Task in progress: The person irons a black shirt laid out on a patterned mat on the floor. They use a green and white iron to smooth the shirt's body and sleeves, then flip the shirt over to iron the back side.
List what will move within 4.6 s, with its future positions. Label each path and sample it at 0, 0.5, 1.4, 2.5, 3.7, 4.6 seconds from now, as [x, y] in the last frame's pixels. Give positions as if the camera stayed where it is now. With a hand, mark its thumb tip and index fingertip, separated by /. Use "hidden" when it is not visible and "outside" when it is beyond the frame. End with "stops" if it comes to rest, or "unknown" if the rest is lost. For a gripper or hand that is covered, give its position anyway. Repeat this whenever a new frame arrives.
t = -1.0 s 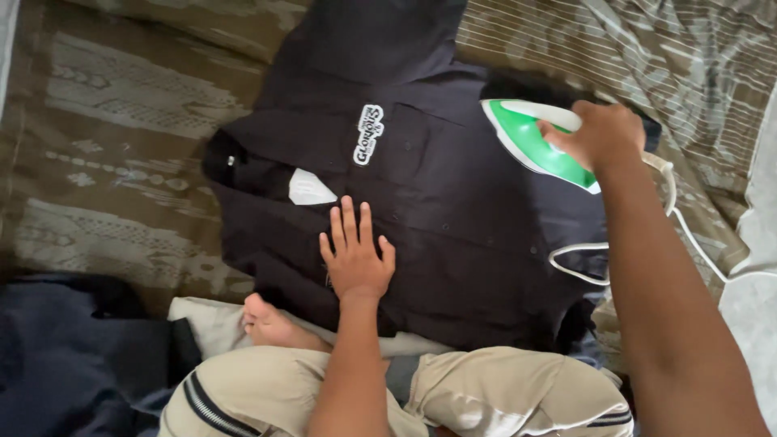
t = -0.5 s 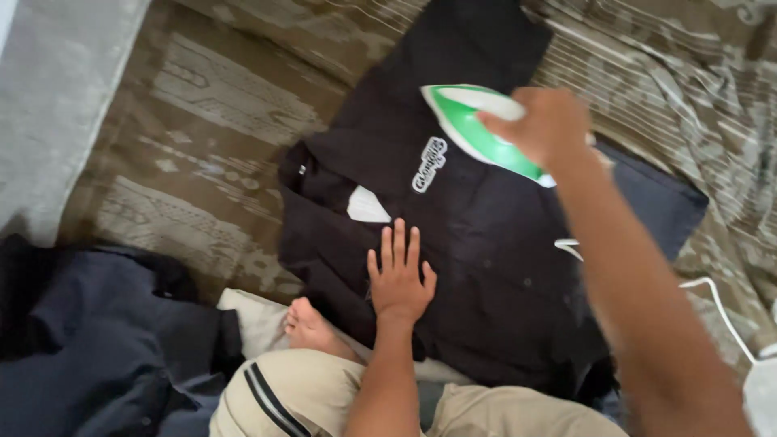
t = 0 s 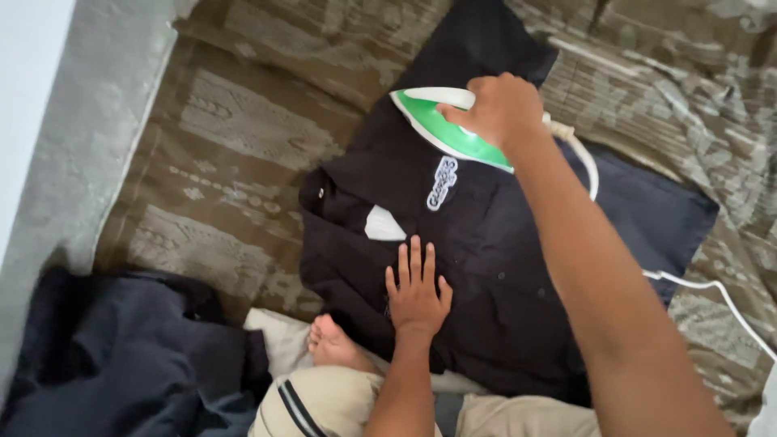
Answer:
green and white iron: [459, 126] [478, 94] [494, 72] [489, 79] [633, 226] outside
right hand: [442, 106]/[478, 111] [467, 70]/[505, 73] [481, 44]/[516, 51] [476, 64]/[508, 64] [639, 198]/[655, 219] outside

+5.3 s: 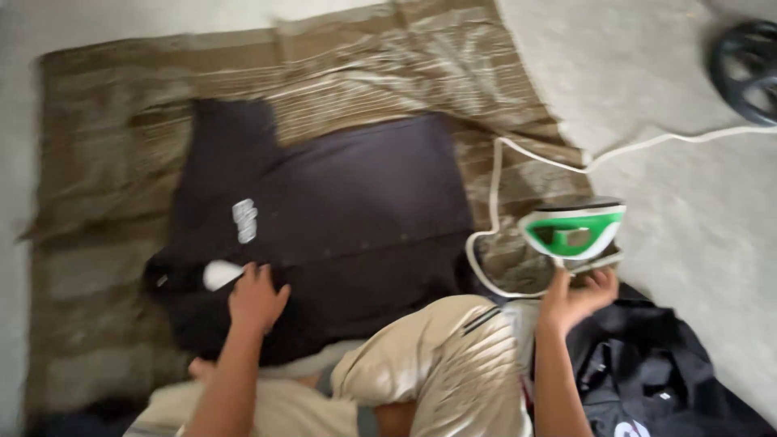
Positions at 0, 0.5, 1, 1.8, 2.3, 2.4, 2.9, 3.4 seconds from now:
black shirt with white logo patches: [316, 231] [316, 231] [329, 229] [319, 223] [311, 214] [308, 214] [334, 231] [344, 223]
left hand: [287, 287]/[266, 271] [295, 347]/[283, 323] [289, 364]/[280, 332] [235, 328]/[238, 319] [223, 311]/[219, 302] [214, 309]/[207, 302] [197, 302]/[191, 297] [220, 261]/[211, 263]
right hand: [559, 265]/[608, 266] [353, 336]/[356, 318] [361, 299]/[362, 291] [401, 266]/[395, 256] [423, 258]/[418, 242] [434, 251]/[424, 235] [397, 343]/[381, 302] [349, 341]/[347, 316]

